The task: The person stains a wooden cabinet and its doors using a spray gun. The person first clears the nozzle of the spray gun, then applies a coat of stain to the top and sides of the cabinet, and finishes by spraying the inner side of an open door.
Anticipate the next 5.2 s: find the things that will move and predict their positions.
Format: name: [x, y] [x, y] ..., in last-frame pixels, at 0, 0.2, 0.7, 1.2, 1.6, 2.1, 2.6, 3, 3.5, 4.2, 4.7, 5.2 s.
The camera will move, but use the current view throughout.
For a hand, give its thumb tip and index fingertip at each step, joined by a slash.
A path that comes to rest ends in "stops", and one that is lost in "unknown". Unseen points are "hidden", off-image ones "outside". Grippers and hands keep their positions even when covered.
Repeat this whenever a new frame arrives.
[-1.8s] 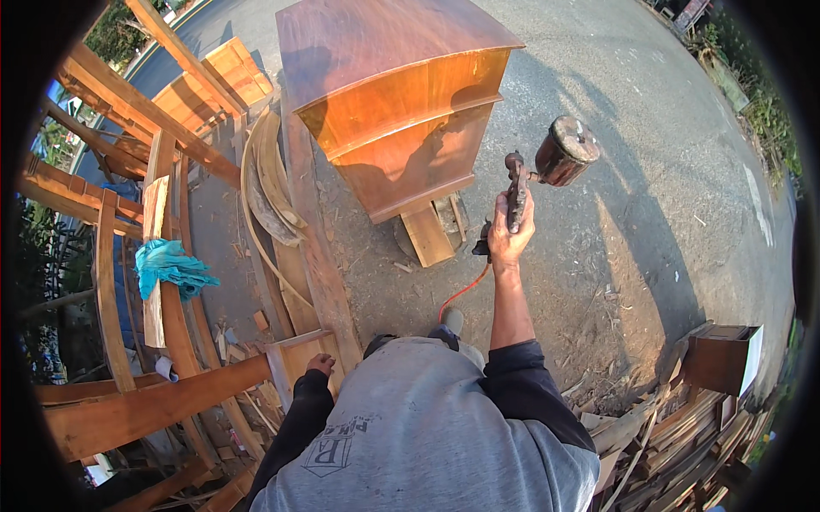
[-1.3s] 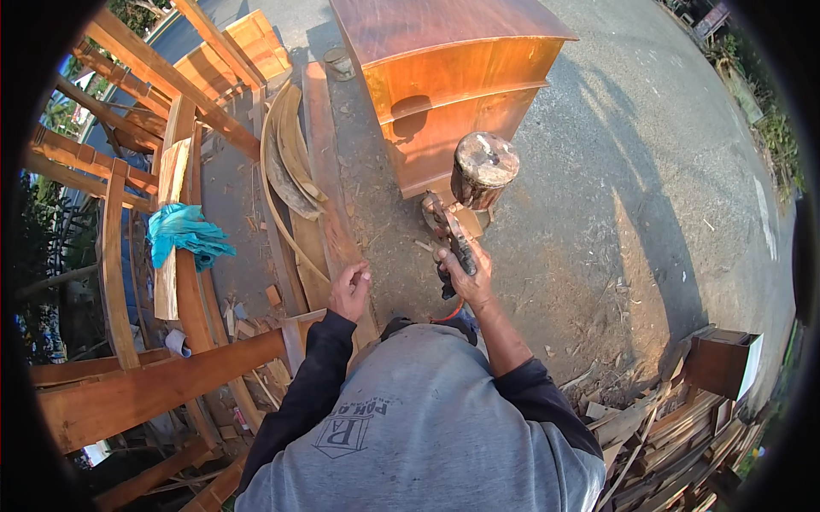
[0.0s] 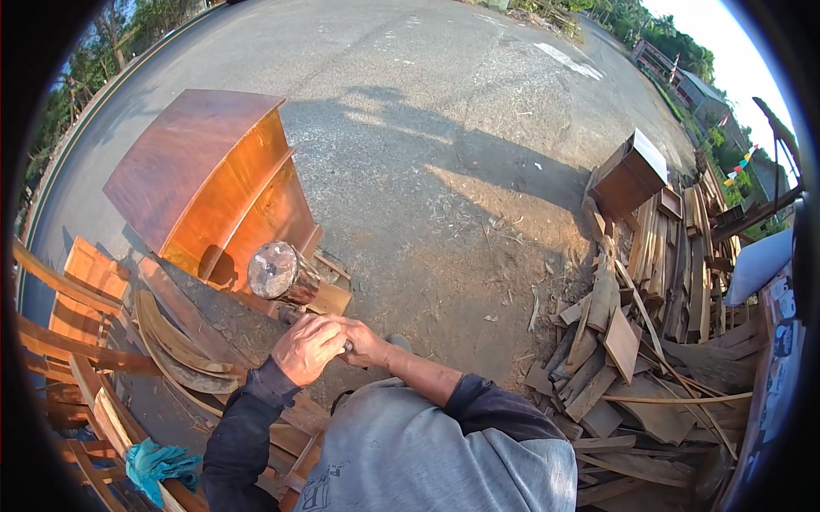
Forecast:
metal spray gun with paint cup: [290, 292] [294, 281] [359, 176] [341, 194] [347, 220] [354, 214] [317, 262] [296, 310] [305, 305] [342, 249] [347, 232] [305, 298]
orange air hose: hidden hidden [382, 281] [380, 279] [391, 299] [376, 299] [348, 327] [344, 359] [366, 357] [380, 348] [363, 303] [349, 345]
left hand: [338, 352]/[343, 338] [340, 345]/[350, 326] [315, 432]/[297, 421] [347, 461]/[325, 458] [355, 464]/[333, 460] [360, 472]/[343, 466] [357, 486]/[341, 480] [324, 403]/[316, 388] [334, 335]/[338, 327] [367, 290]/[369, 283] [381, 448]/[371, 440] [364, 440]/[350, 431]
right hand: [327, 351]/[315, 331] [330, 336]/[318, 309] [350, 220]/[355, 194] [341, 224]/[341, 212] [350, 244]/[352, 235] [348, 238]/[353, 227] [318, 288]/[320, 278] [315, 338]/[305, 322] [338, 344]/[325, 324] [357, 285]/[352, 266] [343, 256]/[344, 249] [315, 322]/[313, 312]

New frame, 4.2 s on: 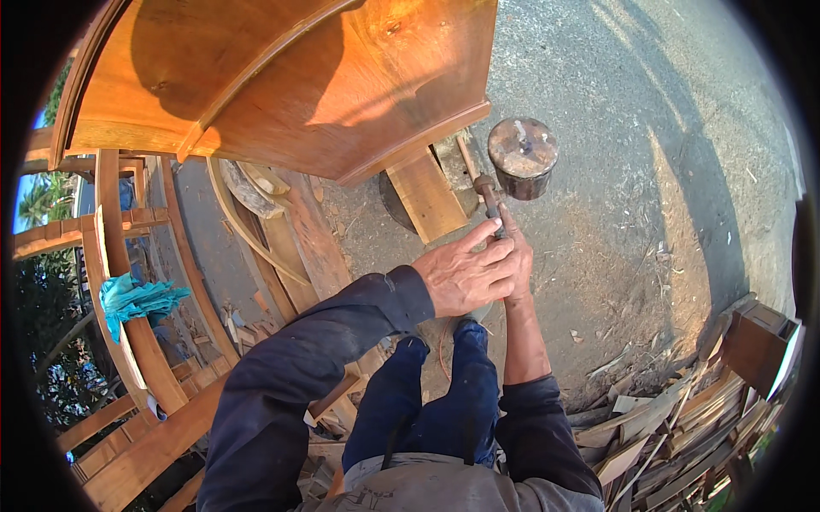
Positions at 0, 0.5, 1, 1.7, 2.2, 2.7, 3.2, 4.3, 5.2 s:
metal spray gun with paint cup: [507, 179] [531, 152] [401, 200] [513, 155] [495, 159] [371, 215] [502, 146] [378, 204] [556, 146]
orange air hose: [442, 352] [475, 268] [412, 310] [456, 287] [438, 299] [389, 340] [458, 304] [396, 351] [465, 313]
left hand: [491, 286]/[503, 278] [360, 404]/[359, 389] [352, 384]/[346, 366] [342, 380]/[336, 359] [340, 385]/[331, 364] [333, 394]/[325, 374] [342, 390]/[332, 370] [339, 393]/[328, 373] [338, 383]/[329, 361]
right hand: [487, 241]/[502, 208] [499, 181]/[508, 172] [392, 244]/[400, 228] [481, 190]/[493, 177] [460, 199]/[472, 185] [365, 271]/[369, 250] [471, 191]/[483, 174] [366, 272]/[371, 250] [502, 190]/[524, 171]

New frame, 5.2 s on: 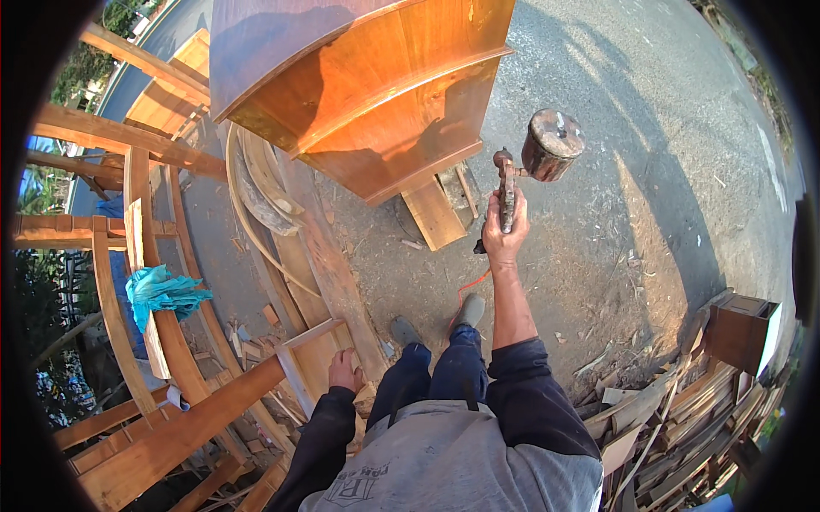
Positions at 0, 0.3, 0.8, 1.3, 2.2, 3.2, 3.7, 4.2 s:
metal spray gun with paint cup: [527, 170] [450, 190] [444, 184] [550, 159] [407, 205] [435, 192] [399, 240] [504, 181]
orange air hose: [474, 282] [440, 309] [435, 318] [483, 288] [415, 331] [416, 324] [443, 289] [458, 268]
left hand: [360, 370]/[352, 350] [356, 368]/[347, 347] [354, 370]/[345, 350] [356, 368]/[349, 348] [349, 369]/[341, 350] [346, 365]/[339, 346] [366, 381]/[363, 364] [381, 374]/[375, 356]
right hand: [494, 199]/[507, 187] [431, 231]/[441, 214] [421, 236]/[428, 217] [515, 188]/[526, 177] [388, 262]/[395, 239] [405, 247]/[415, 227] [400, 282]/[403, 263] [483, 203]/[491, 196]

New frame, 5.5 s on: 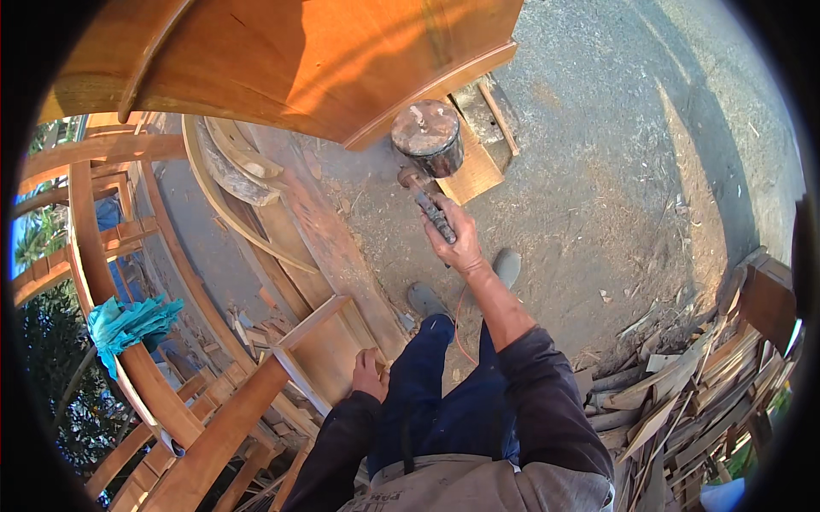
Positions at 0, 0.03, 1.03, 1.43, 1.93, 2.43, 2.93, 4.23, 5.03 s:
metal spray gun with paint cup: [427, 169] [435, 163] [539, 122] [457, 166] [487, 134] [611, 90] [441, 204] hidden hidden
orange air hose: [457, 326] [458, 326] [511, 291] [506, 263] [494, 307] [561, 231] [488, 353] outside outside
left hand: [385, 372]/[375, 349] [386, 370]/[375, 347] [382, 376]/[373, 350] [376, 378]/[368, 354] [383, 375]/[372, 351] [403, 363]/[391, 337] [397, 365]/[383, 339] [373, 340]/[355, 323] [369, 344]/[348, 325]
right hand: [425, 222]/[431, 200] [432, 215]/[439, 193] [518, 163]/[531, 149] [445, 220]/[455, 200] [477, 186]/[486, 168] [587, 124]/[599, 112] [447, 271]/[452, 244] unknown

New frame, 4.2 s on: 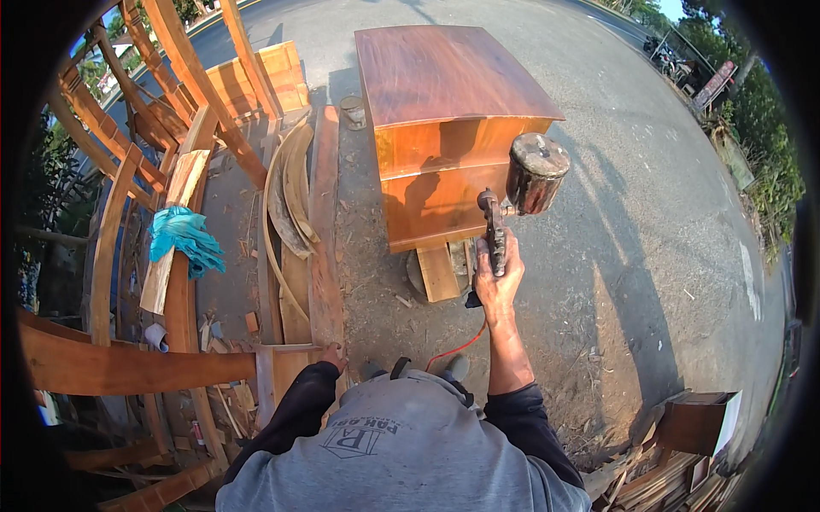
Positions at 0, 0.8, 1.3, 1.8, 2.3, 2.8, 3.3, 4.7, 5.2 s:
metal spray gun with paint cup: [512, 205] [568, 200] [567, 167] [474, 117] [607, 109] [599, 88] [462, 65] [535, 45] [417, 26]
orange air hose: [461, 348] [485, 338] [483, 325] [442, 337] [526, 341] [521, 336] [458, 341] [513, 295] [453, 287]
left hand: [349, 361]/[340, 347] [348, 359]/[338, 343] [345, 358]/[335, 342] [336, 361]/[327, 345] [335, 354]/[328, 338] [327, 360]/[319, 343] [325, 364]/[315, 348] [328, 368]/[316, 351] [324, 377]/[312, 365]
right hand: [483, 244]/[497, 227] [533, 233]/[548, 218] [529, 205]/[546, 187] [443, 179]/[452, 157] [582, 149]/[592, 140] [577, 120]/[588, 112] [447, 108]/[459, 104] [524, 76]/[532, 74] [405, 53]/[411, 51]

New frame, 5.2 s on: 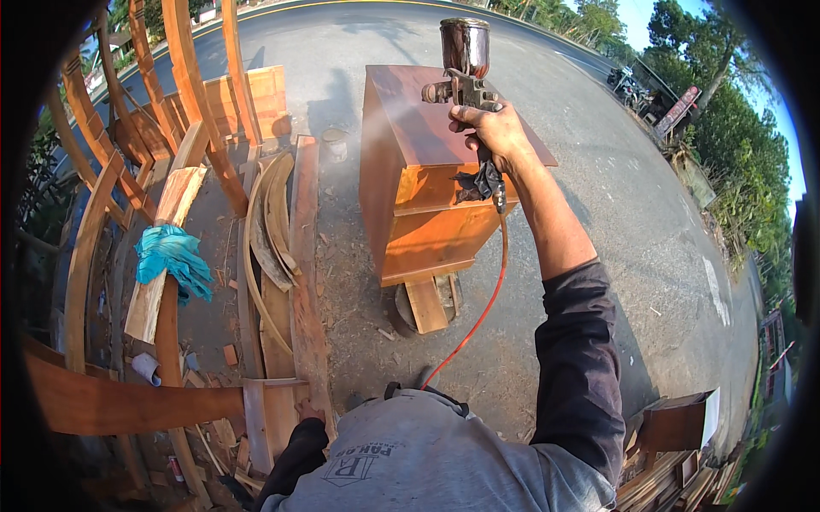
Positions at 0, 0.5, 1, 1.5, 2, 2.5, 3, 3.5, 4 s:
metal spray gun with paint cup: [466, 83] [540, 98] [595, 108] [518, 79] [440, 59] [534, 76] [556, 59] [554, 63] [549, 75]
orange air hose: [484, 314] [525, 307] [550, 288] [525, 273] [466, 255] [527, 257] [523, 249] [527, 243] [540, 249]
left hand: [321, 411]/[307, 399] [329, 404]/[316, 391] [336, 386]/[323, 372] [330, 375]/[315, 361] [433, 340]/[451, 310] [454, 316]/[465, 317] [528, 204]/[527, 204] [541, 131]/[553, 135] [566, 134]/[557, 127]
right hand: [454, 106]/[455, 104] [527, 123]/[532, 123] [580, 125]/[589, 118] [507, 103]/[512, 105] [431, 83]/[436, 82] [525, 99]/[530, 100] [543, 76]/[542, 77] [539, 79]/[542, 83] [538, 92]/[542, 96]

